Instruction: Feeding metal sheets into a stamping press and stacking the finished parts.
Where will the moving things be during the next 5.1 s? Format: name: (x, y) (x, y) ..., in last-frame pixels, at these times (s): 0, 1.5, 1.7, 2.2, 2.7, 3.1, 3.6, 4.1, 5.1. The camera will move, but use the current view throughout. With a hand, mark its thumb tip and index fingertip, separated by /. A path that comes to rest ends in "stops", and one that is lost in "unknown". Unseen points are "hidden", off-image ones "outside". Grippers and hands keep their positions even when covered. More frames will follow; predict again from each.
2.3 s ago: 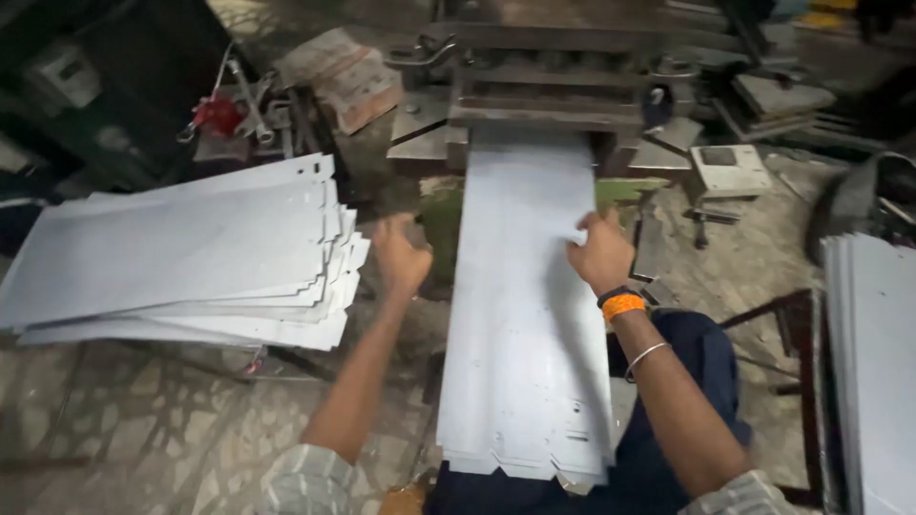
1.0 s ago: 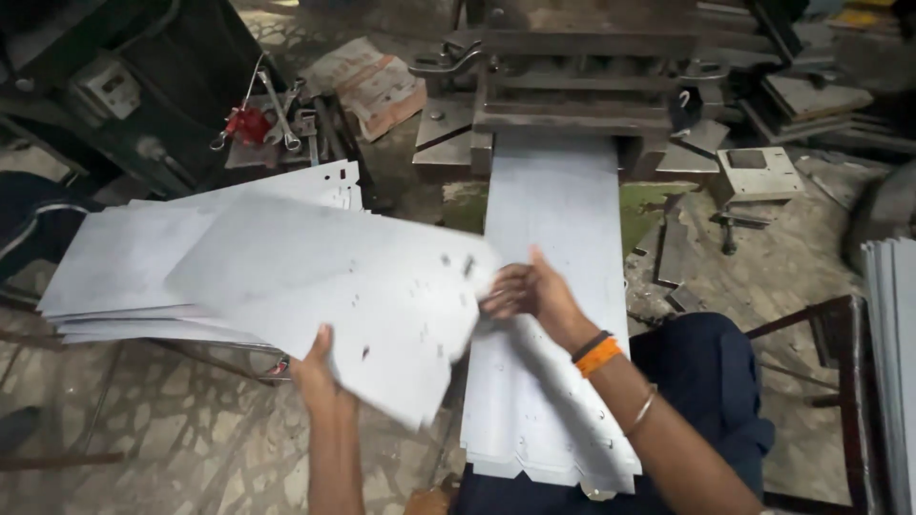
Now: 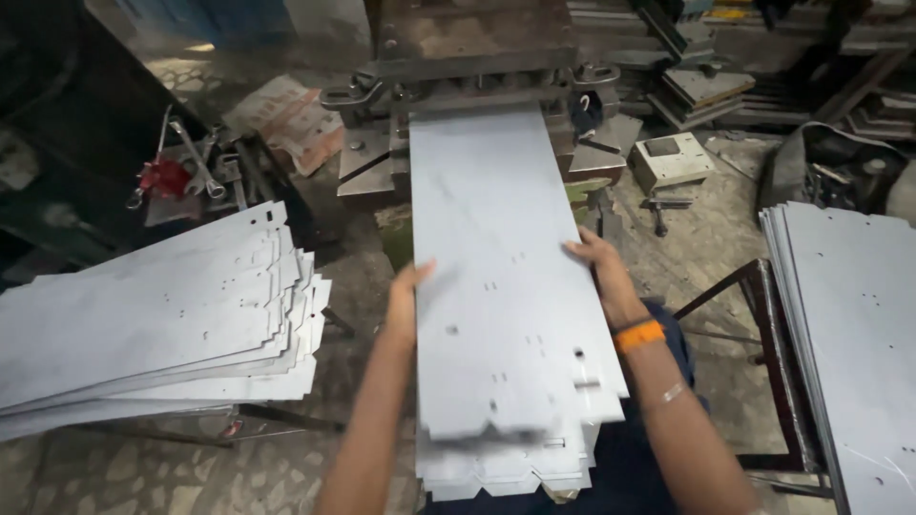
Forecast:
grey metal sheet: (498, 257) (494, 192) (493, 190) (493, 194) (490, 222) (496, 319) (479, 308) (509, 372) (509, 372)
grey metal sheet: (140, 305) (140, 305) (140, 305) (140, 305) (140, 305) (140, 305) (140, 305) (140, 305) (340, 347)
left hand: (429, 265)/(429, 257) (441, 180)/(435, 175) (441, 180)/(435, 175) (441, 182)/(433, 177) (429, 225)/(425, 214) (439, 320)/(427, 296) (375, 276)/(349, 263) (297, 325)/(259, 318) (300, 418)/(289, 394)
right hand: (569, 245)/(572, 227) (550, 167)/(555, 158) (548, 167)/(552, 157) (546, 168)/(552, 157) (549, 202)/(548, 195) (542, 290)/(548, 279) (505, 261)/(514, 241) (352, 318)/(351, 308) (458, 309)/(433, 315)

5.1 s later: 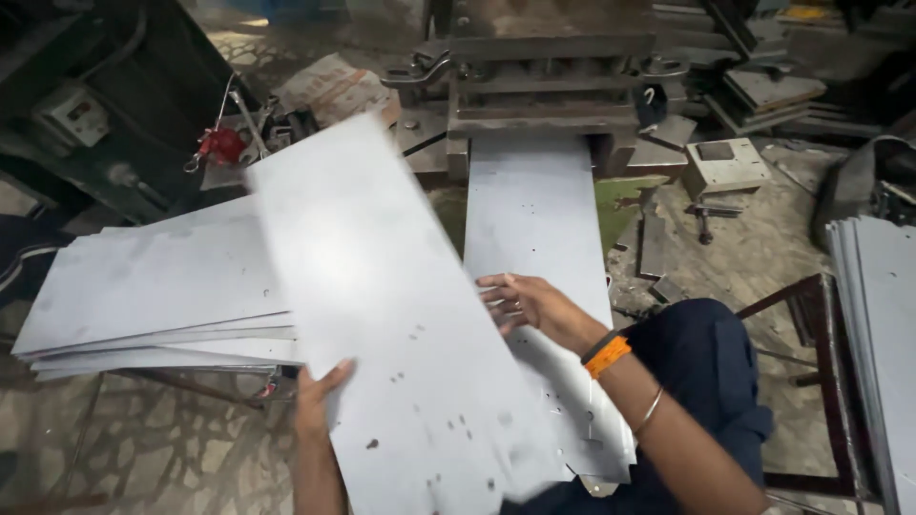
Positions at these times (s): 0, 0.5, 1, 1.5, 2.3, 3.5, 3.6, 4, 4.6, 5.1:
grey metal sheet: (386, 308) (555, 263) (558, 213) (555, 165) (561, 162) (560, 165) (564, 167) (581, 238) (576, 285) (542, 243)
left hand: (342, 373)/(332, 350) (511, 316)/(499, 297) (493, 216)/(486, 201) (502, 152)/(493, 150) (506, 153)/(494, 148) (502, 156)/(493, 154) (505, 158)/(495, 155) (488, 260)/(483, 248) (483, 258)/(465, 249) (308, 251)/(274, 237)
right hand: (507, 278)/(480, 285) (619, 271)/(619, 262) (613, 191)/(615, 181) (604, 137)/(606, 131) (608, 138)/(611, 133) (607, 144)/(611, 137) (607, 144)/(614, 134) (613, 247)/(624, 226) (596, 264)/(608, 249) (415, 270)/(415, 252)

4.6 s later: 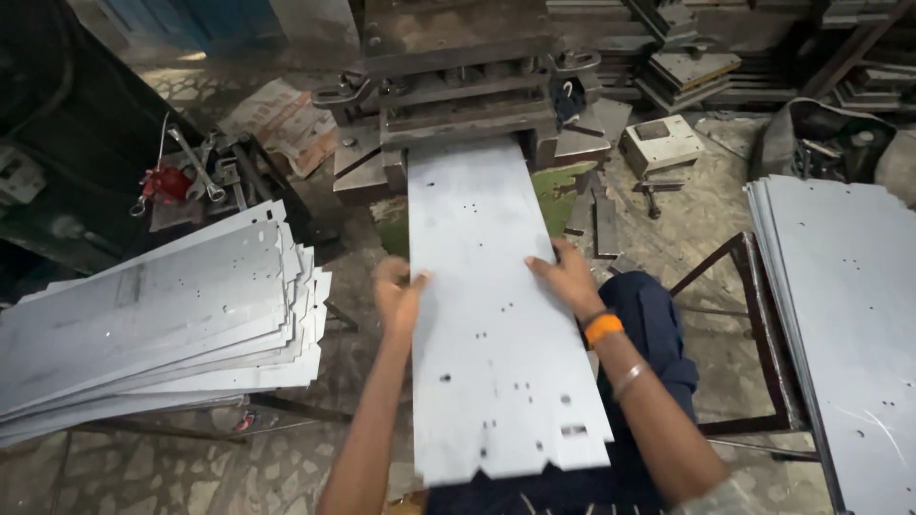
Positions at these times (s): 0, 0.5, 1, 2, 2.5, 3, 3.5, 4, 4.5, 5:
grey metal sheet: (140, 308) (140, 308) (139, 306) (291, 313) (472, 273) (495, 239) (489, 185) stops
left hand: (422, 269)/(404, 262) (250, 284)/(212, 275) (311, 295)/(286, 293) (271, 356)/(272, 347) (428, 308)/(421, 291) (436, 259)/(433, 252) (439, 162)/(426, 167) (443, 148)/(432, 148) stops
right hand: (531, 260)/(543, 244) (356, 289)/(356, 271) (337, 306)/(349, 308) (477, 302)/(455, 282) (536, 271)/(536, 251) (553, 228)/(558, 216) (534, 143)/(538, 133) (528, 123)/(532, 119) (529, 122)/(535, 123) (526, 125)/(530, 127)

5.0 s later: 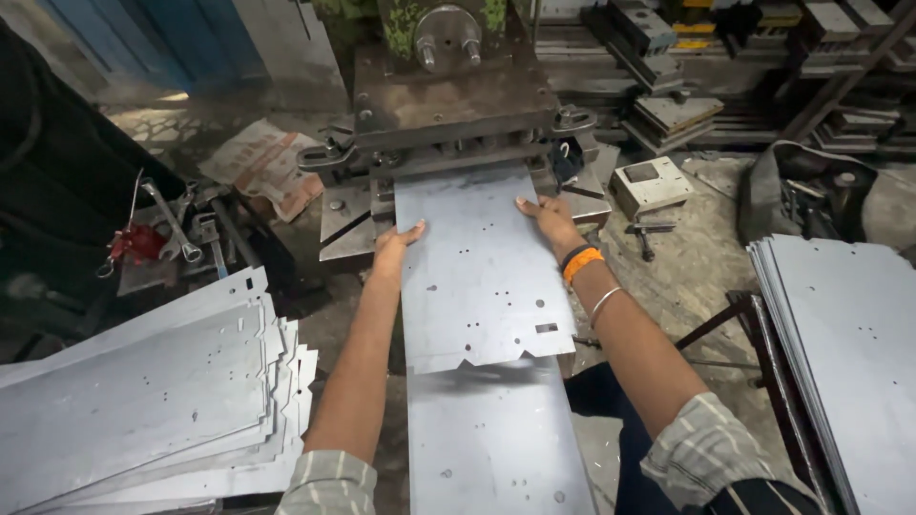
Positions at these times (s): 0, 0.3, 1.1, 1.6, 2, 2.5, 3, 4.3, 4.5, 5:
grey metal sheet: (477, 249) (477, 249) (477, 326) (491, 379) (490, 373) (477, 357) stops
grey metal sheet: (129, 393) (129, 393) (129, 393) (129, 393) (129, 393) (129, 393) (118, 413) (387, 397) (411, 390) (483, 344)
left hand: (425, 229)/(409, 223) (425, 230)/(412, 225) (436, 382)/(408, 353) (443, 480)/(433, 438) (437, 445)/(419, 415) (249, 381)/(220, 360) (253, 387)/(216, 377) (340, 506)/(339, 484) (372, 514)/(368, 486) (448, 433)/(440, 409)
right hand: (518, 204)/(522, 205) (515, 203)/(520, 204) (548, 350)/(561, 309) (573, 439)/(573, 389) (554, 405)/(562, 367) (415, 361)/(408, 334) (304, 373)/(315, 368) (476, 432)/(458, 392) (507, 443)/(502, 387) (589, 398)/(581, 373)

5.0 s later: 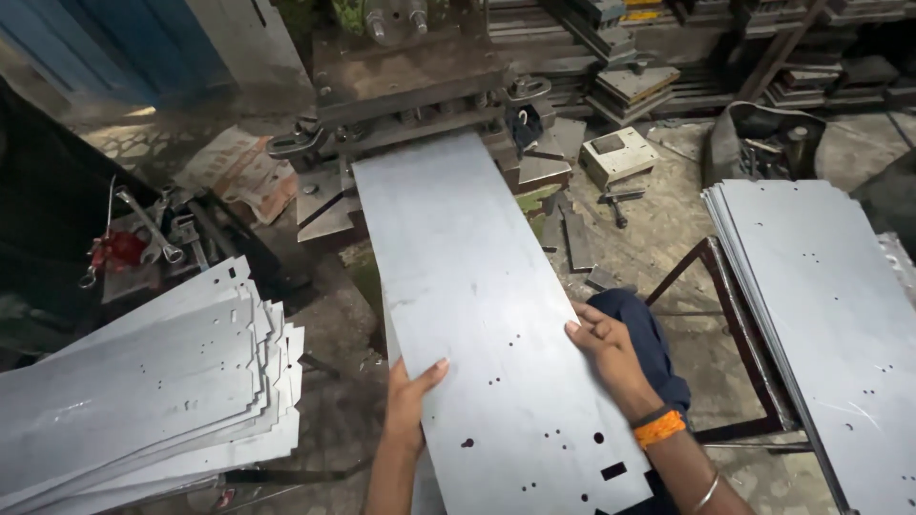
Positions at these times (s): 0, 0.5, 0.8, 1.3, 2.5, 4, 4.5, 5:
grey metal sheet: (475, 308) (475, 277) (454, 242) (450, 208) (454, 213) (466, 326) (456, 327) (458, 323)
left hand: (444, 370)/(435, 353) (412, 346)/(416, 332) (407, 250)/(393, 247) (399, 207)/(390, 205) (404, 209)/(395, 206) (419, 355)/(413, 340) (326, 322)/(299, 305) (252, 353)/(215, 347)
right hand: (570, 328)/(563, 309) (564, 317)/(557, 298) (512, 222)/(513, 213) (498, 176)/(499, 170) (503, 177)/(501, 173) (520, 315)/(526, 291) (493, 292)/(492, 265) (312, 337)/(317, 329)

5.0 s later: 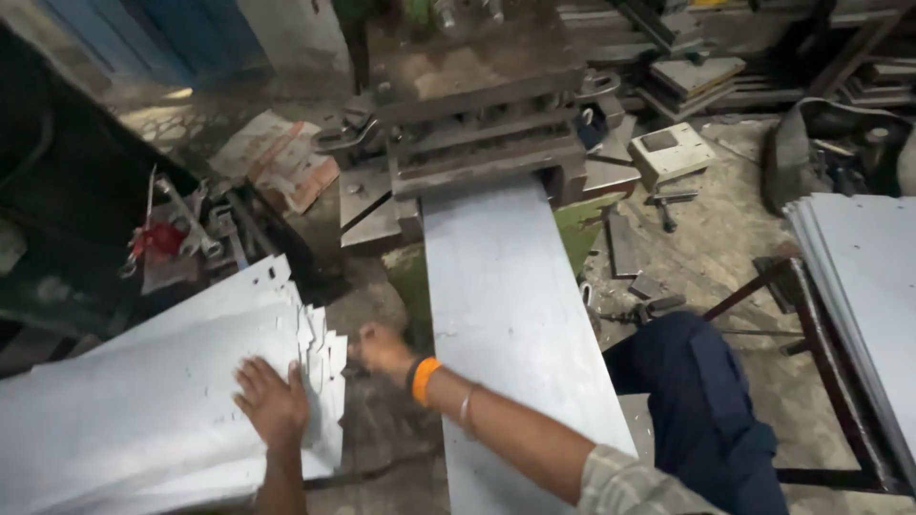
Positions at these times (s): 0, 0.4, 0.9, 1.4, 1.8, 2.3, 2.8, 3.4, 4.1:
grey metal sheet: (155, 401) (186, 392) (249, 381) (344, 366) (448, 387) (543, 376) (541, 369) (528, 316) (501, 241)
left hand: (289, 364)/(250, 357) (275, 377)/(237, 382) (247, 423)/(247, 413) (303, 409)/(291, 399) (389, 435)/(375, 422) (497, 403)/(482, 392) (493, 413)/(483, 405) (421, 329)/(432, 319) (445, 237)/(431, 227)
right hand: (351, 350)/(355, 341) (334, 362)/(345, 372) (405, 337)/(395, 359) (455, 330)/(444, 319) (524, 366)/(529, 367) (622, 353)/(647, 351) (618, 355)/(609, 326) (601, 300)/(599, 280) (545, 192)/(547, 180)

